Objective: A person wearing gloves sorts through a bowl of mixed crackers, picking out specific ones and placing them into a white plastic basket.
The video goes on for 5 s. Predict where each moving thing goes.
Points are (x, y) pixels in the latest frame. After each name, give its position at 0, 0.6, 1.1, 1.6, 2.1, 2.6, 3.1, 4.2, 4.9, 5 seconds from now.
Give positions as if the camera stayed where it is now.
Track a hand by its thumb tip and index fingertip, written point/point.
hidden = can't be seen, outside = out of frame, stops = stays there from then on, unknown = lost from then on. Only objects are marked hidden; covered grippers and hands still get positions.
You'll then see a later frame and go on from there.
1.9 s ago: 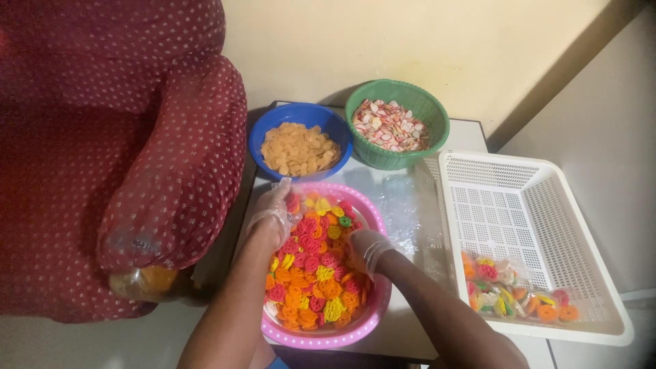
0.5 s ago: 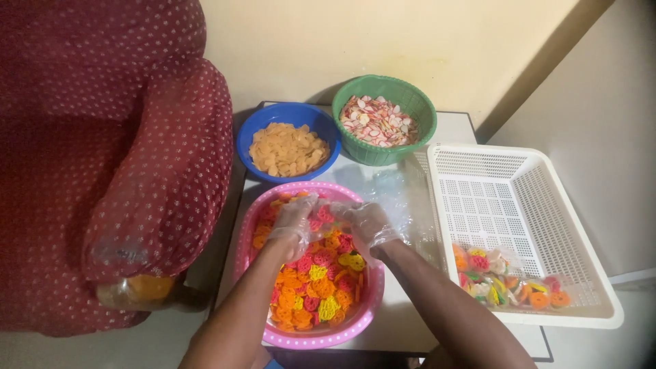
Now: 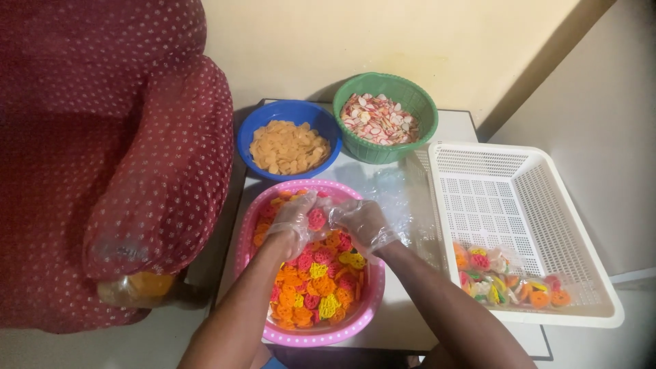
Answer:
small clear plastic bag of colorful crackers: (322, 217) (310, 210) (303, 207) (301, 207) (302, 207) (303, 208) (303, 209) (316, 213) stops
left hand: (314, 192)/(316, 198) (290, 183)/(300, 190) (281, 178)/(290, 189) (280, 176)/(292, 187) (281, 177)/(291, 188) (282, 178)/(293, 189) (276, 178)/(293, 191) (299, 187)/(312, 203) (306, 194)/(311, 206) (307, 199)/(308, 211)
right hand: (331, 217)/(331, 215) (356, 191)/(348, 195) (335, 228)/(332, 222) (324, 239)/(330, 221) (322, 239)/(320, 221) (316, 238)/(318, 225) (324, 223)/(332, 220) (335, 206)/(334, 193) (344, 213)/(325, 191) (347, 221)/(328, 199)

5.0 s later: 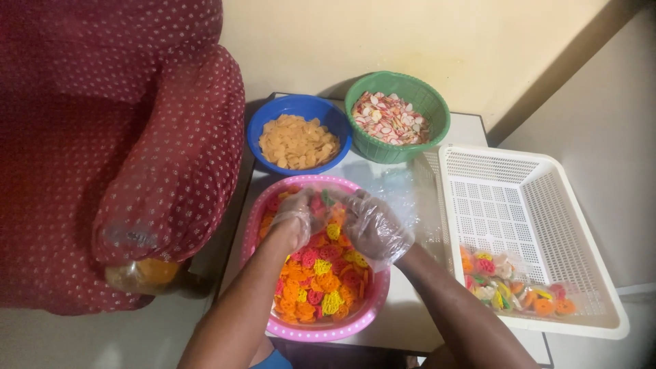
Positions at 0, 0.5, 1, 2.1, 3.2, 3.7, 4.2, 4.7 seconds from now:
small clear plastic bag of colorful crackers: (323, 207) (324, 210) (324, 209) (327, 208) (323, 209) (310, 200) stops
left hand: (315, 194)/(316, 206) (323, 189)/(323, 199) (324, 186)/(320, 186) (320, 193)/(324, 200) (318, 187)/(318, 194) (288, 175)/(291, 185) (292, 174)/(299, 185) (291, 170)/(299, 182)
right hand: (355, 218)/(337, 195) (337, 214)/(326, 196) (334, 215)/(337, 215) (326, 223)/(327, 222) (344, 204)/(334, 205) (334, 219)/(330, 213) (321, 247)/(313, 226) (335, 241)/(338, 240)

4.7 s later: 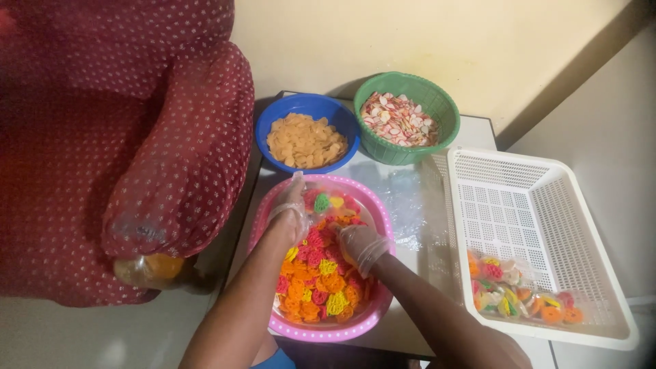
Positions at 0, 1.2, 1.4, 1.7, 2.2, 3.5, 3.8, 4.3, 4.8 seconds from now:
small clear plastic bag of colorful crackers: (324, 203) (331, 207) (335, 210) (336, 213) (335, 205) (317, 197) stops
left hand: (303, 169)/(309, 181) (311, 175)/(315, 188) (326, 184)/(327, 195) (326, 183)/(327, 193) (328, 179)/(326, 183) (296, 174)/(300, 183) (294, 173)/(298, 183) (293, 168)/(303, 182) (289, 167)/(305, 185)
right hand: (342, 242)/(345, 240) (349, 203)/(348, 196) (364, 201)/(359, 196) (354, 203)/(353, 196) (359, 194)/(352, 197) (369, 234)/(369, 233) (362, 248)/(366, 249) (362, 252)/(362, 240) (356, 250)/(353, 235)

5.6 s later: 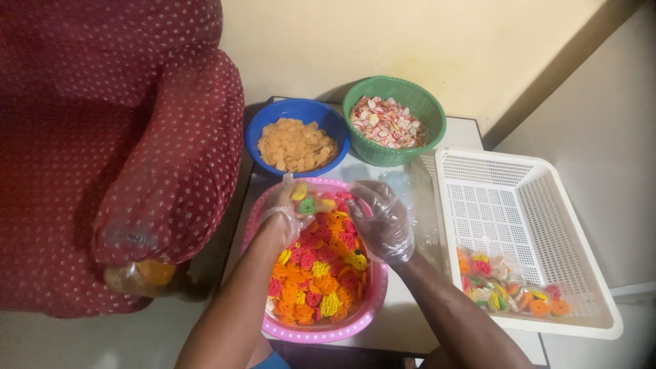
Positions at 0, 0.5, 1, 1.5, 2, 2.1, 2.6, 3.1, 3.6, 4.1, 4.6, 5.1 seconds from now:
small clear plastic bag of colorful crackers: (310, 202) (324, 215) (327, 217) (323, 213) (310, 199) (299, 193) (275, 181) (276, 183) (281, 184) (284, 183) (296, 191) (299, 195)
left hand: (289, 173)/(298, 188) (314, 186)/(314, 195) (322, 184)/(322, 196) (313, 184)/(312, 195) (299, 180)/(304, 193) (286, 173)/(294, 186) (250, 165)/(267, 175) (248, 167)/(271, 177) (256, 164)/(282, 173) (255, 166)/(281, 177) (272, 170)/(287, 185) (281, 168)/(293, 187)
right hand: (348, 198)/(350, 186) (341, 210)/(340, 202) (343, 217)/(338, 178) (353, 203)/(347, 177) (340, 204)/(344, 175) (346, 202)/(343, 179) (303, 254)/(302, 252) (256, 246)/(267, 238) (279, 266)/(289, 255) (342, 249)/(344, 248) (350, 254)/(352, 253) (349, 258)/(344, 253)

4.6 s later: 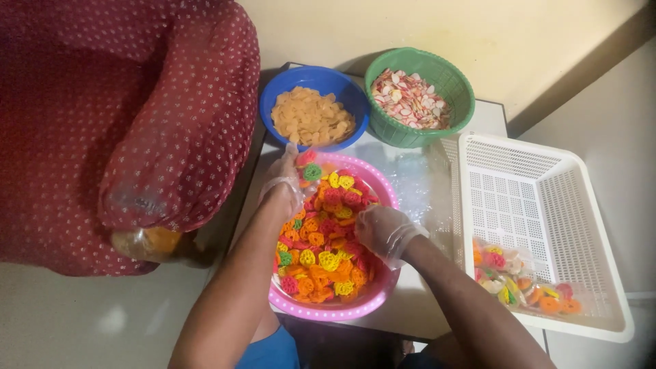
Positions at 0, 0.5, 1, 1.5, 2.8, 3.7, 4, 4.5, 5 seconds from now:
small clear plastic bag of colorful crackers: (313, 168) (316, 172) (316, 173) (335, 186) (340, 198) (320, 179) stops
left hand: (289, 143)/(303, 161) (299, 143)/(310, 163) (299, 143)/(308, 163) (321, 157)/(329, 172) (334, 164)/(334, 178) (301, 149)/(307, 160) stops
right hand: (362, 236)/(364, 235) (361, 241)/(355, 235) (362, 221)/(358, 213) (366, 187)/(370, 180) (342, 214)/(336, 196) (370, 199)/(362, 196) (362, 233)/(359, 230) (369, 239)/(373, 239) (357, 243)/(366, 237)

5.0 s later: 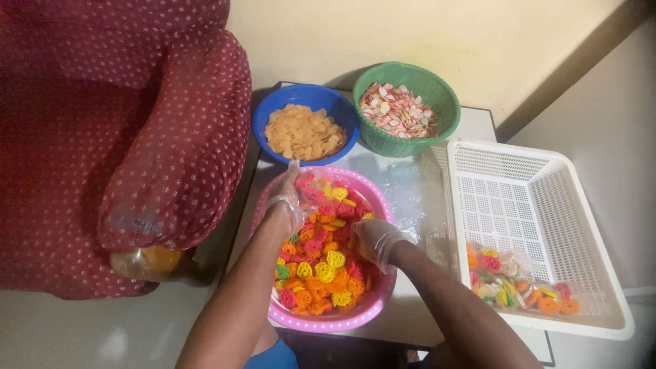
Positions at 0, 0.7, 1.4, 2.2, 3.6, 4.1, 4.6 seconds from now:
small clear plastic bag of colorful crackers: (313, 189) (331, 197) (333, 203) (337, 206) (317, 188) stops
left hand: (294, 165)/(298, 174) (314, 168)/(319, 182) (323, 171)/(331, 186) (331, 175)/(336, 190) (306, 157)/(312, 179) (303, 157)/(311, 176) (307, 158)/(312, 171)
right hand: (354, 252)/(362, 246) (353, 197)/(358, 184) (348, 206)/(348, 207) (347, 208)/(348, 196) (345, 256)/(348, 255) (339, 259)/(345, 256) (344, 262)/(348, 259)

